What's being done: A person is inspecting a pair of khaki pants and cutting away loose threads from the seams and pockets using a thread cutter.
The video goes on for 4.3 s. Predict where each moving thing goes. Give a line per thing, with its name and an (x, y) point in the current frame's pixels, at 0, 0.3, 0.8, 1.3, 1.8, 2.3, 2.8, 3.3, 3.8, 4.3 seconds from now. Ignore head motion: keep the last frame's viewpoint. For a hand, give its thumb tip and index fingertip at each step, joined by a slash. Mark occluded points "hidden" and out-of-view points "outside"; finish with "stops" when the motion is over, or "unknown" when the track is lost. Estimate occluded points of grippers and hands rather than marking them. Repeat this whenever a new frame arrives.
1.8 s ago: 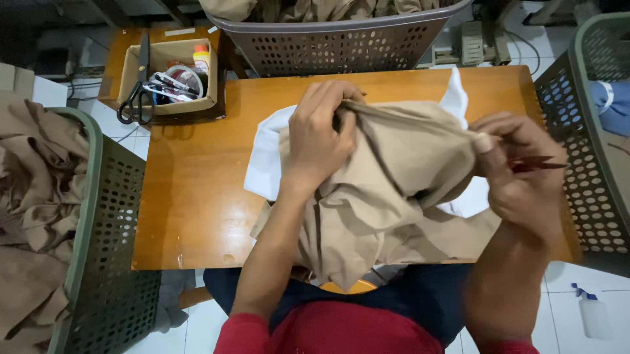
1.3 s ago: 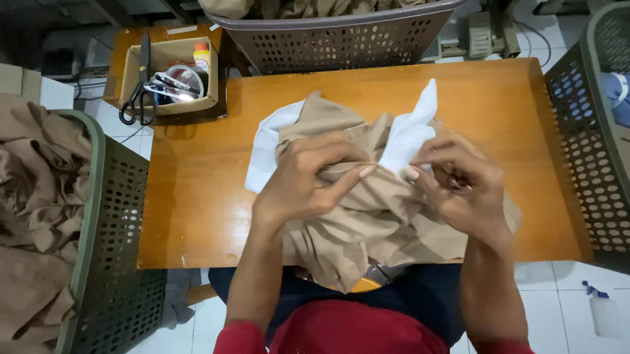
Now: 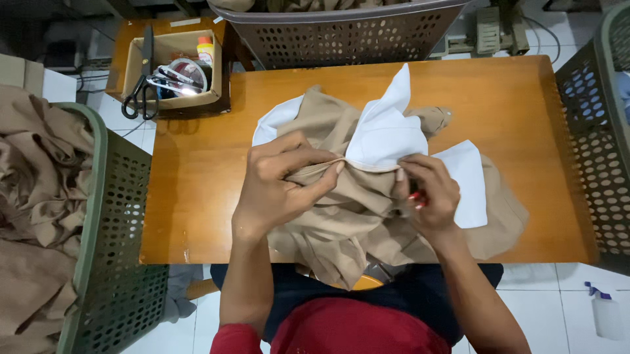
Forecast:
khaki pants with white pockets: (364, 192) (369, 191) (369, 186) (368, 175) (369, 178) (369, 178) (370, 179) (372, 179) (377, 177) (378, 177)
red thread cutter: (417, 198) (453, 198) (476, 214) (471, 239) (467, 252) (461, 230) (462, 228) (461, 237) (449, 225) (435, 250)
left hand: (340, 161)/(338, 162) (335, 176)/(334, 175) (368, 191)/(354, 167) (371, 199)/(387, 194) (378, 209)/(391, 204) (380, 217)/(392, 209) (378, 211)/(390, 210) (372, 218)/(382, 204) (360, 186)/(369, 185) (376, 198)/(388, 197)
right hand: (403, 168)/(400, 164) (430, 171)/(423, 167) (439, 196)/(439, 196) (427, 216)/(428, 209) (401, 228)/(414, 219) (403, 225)/(407, 216) (413, 224)/(421, 213) (398, 217)/(415, 194) (395, 215)/(410, 192) (409, 199)/(412, 198)

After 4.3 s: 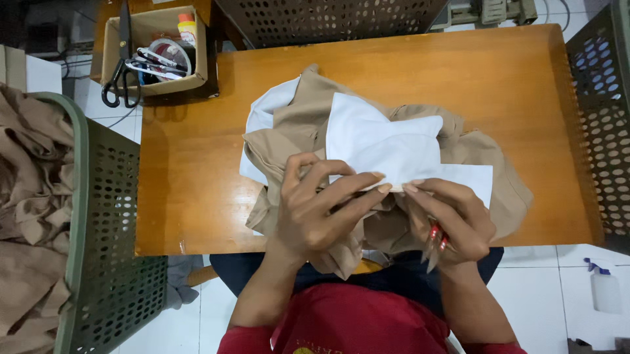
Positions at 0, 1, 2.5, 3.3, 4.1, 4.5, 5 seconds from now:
red thread cutter: (435, 242) (438, 209) (432, 209) (406, 247) (425, 209) (458, 186) (475, 188)
left hand: (372, 189)/(385, 188) (353, 194)/(355, 198) (359, 196)/(354, 191) (348, 141)/(345, 161) (351, 143)/(350, 157) (355, 134)/(353, 145) (359, 164)/(338, 123)
right hand: (408, 188)/(411, 187) (397, 184)/(389, 185) (392, 192)/(386, 193) (398, 209)/(393, 199) (418, 173)/(419, 161) (430, 158)/(427, 154) (437, 147)/(443, 147)

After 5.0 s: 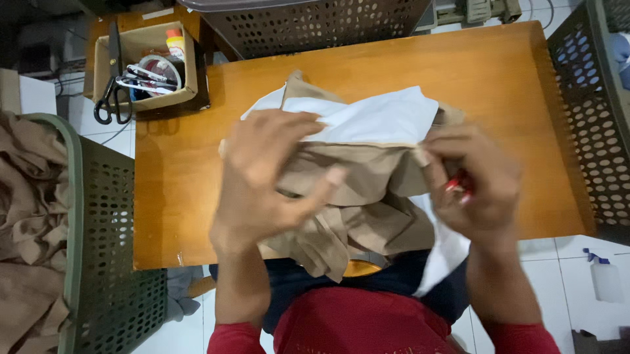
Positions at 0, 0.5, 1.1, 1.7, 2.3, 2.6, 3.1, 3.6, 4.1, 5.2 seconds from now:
khaki pants with white pockets: (366, 175) (362, 178) (353, 171) (352, 172) (348, 172) (351, 160) (354, 158) (366, 158) (366, 160) (356, 169)
red thread cutter: (459, 188) (459, 200) (415, 198) (453, 198) (456, 199) (459, 203) (456, 202) (469, 194) (467, 199) (497, 205)
left hand: (344, 170)/(322, 132) (341, 153)/(346, 150) (297, 162)/(306, 169) (275, 165)/(285, 173) (296, 197)/(297, 179) (367, 208)/(365, 194) (380, 189)/(377, 182) (381, 188)/(380, 193) (380, 193)/(374, 196) (254, 175)/(253, 180)
right hand: (420, 150)/(426, 149) (415, 178)/(418, 173) (384, 193)/(382, 175) (412, 185)/(424, 175) (392, 205)/(408, 172) (400, 200)/(410, 177) (405, 183)/(416, 179) (411, 187)/(416, 190) (411, 192)/(416, 189) (450, 189)/(471, 174)

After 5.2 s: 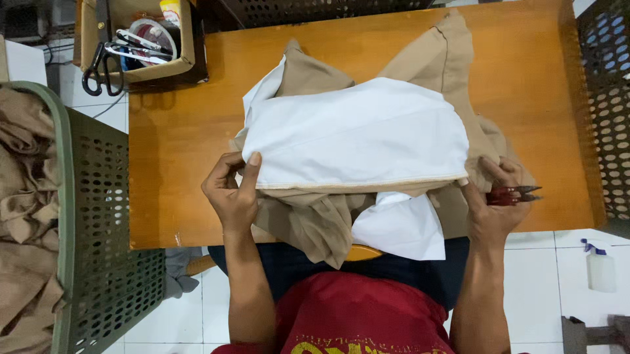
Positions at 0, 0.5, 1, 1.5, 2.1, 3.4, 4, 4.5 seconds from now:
khaki pants with white pockets: (364, 152) (365, 155) (356, 154) (361, 161) (368, 160) (367, 159) (361, 158) (350, 157)
red thread cutter: (510, 196) (493, 193) (456, 149) (487, 195) (488, 211) (395, 221) (445, 193) (468, 134)
left hand: (256, 155)/(254, 161) (316, 190)/(297, 149) (327, 234)/(333, 231) (320, 250)/(330, 246) (301, 260)/(325, 266) (349, 241)/(353, 223) (332, 235)/(324, 216) (323, 205)/(313, 242)
right hand: (462, 177)/(485, 162) (457, 186)/(462, 169) (413, 161)/(413, 108) (455, 173)/(448, 185) (438, 197)/(444, 201) (366, 210)/(354, 210) (397, 188)/(404, 170) (413, 117)/(423, 123)

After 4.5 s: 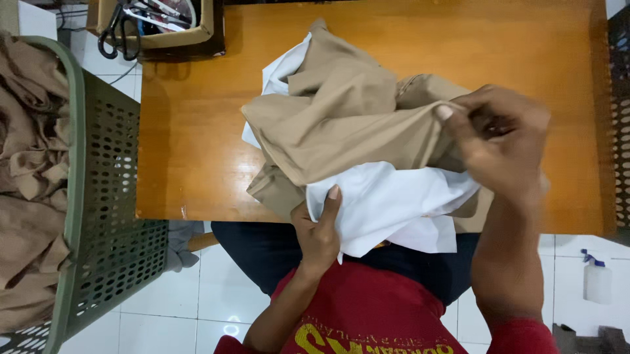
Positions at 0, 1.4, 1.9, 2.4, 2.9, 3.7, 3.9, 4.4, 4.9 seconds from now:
khaki pants with white pockets: (369, 143) (391, 148) (406, 156) (408, 126) (393, 141) (414, 151) (406, 162) (406, 146) (401, 132)
red thread cutter: (494, 128) (460, 237) (477, 198) (571, 108) (547, 118) (531, 148) (530, 148) (506, 144) (559, 137)
left hand: (337, 189)/(323, 225) (451, 195)/(452, 120) (404, 112)/(411, 105) (388, 52)/(370, 70) (469, 99)/(474, 48) (413, 92)/(410, 88) (468, 107)/(413, 95) (400, 92)/(418, 61) (386, 107)/(374, 105)
right hand: (438, 106)/(448, 114) (418, 211)/(425, 219) (449, 176)/(453, 176) (520, 86)/(525, 84) (490, 114)/(499, 89) (473, 116)/(497, 125) (470, 114)/(477, 128) (458, 115)/(478, 126) (521, 92)/(529, 114)

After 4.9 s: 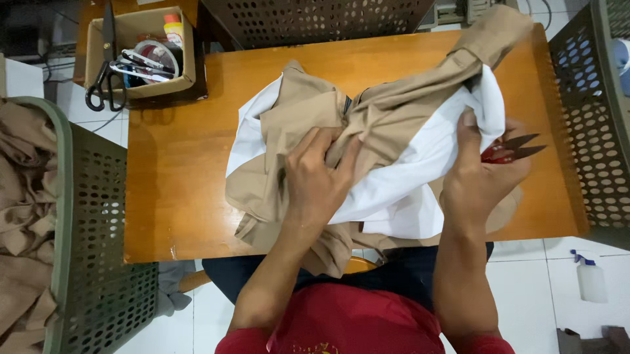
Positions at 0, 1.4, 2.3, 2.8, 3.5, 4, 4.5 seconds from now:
khaki pants with white pockets: (372, 157) (366, 155) (362, 154) (361, 156) (361, 156) (359, 156) (368, 158)
red thread cutter: (510, 150) (443, 181) (453, 187) (420, 180) (425, 194) (401, 217) (444, 197)
left hand: (354, 137)/(344, 135) (365, 112)/(354, 124) (354, 105)/(348, 123) (362, 111)/(354, 128) (360, 109)/(351, 125) (356, 107)/(350, 124) (369, 137)/(356, 144)
right hand: (471, 114)/(482, 133) (400, 153)/(432, 140) (424, 154)/(425, 158) (397, 150)/(400, 143) (392, 165)/(395, 157) (377, 189)/(367, 185) (413, 167)/(416, 161)

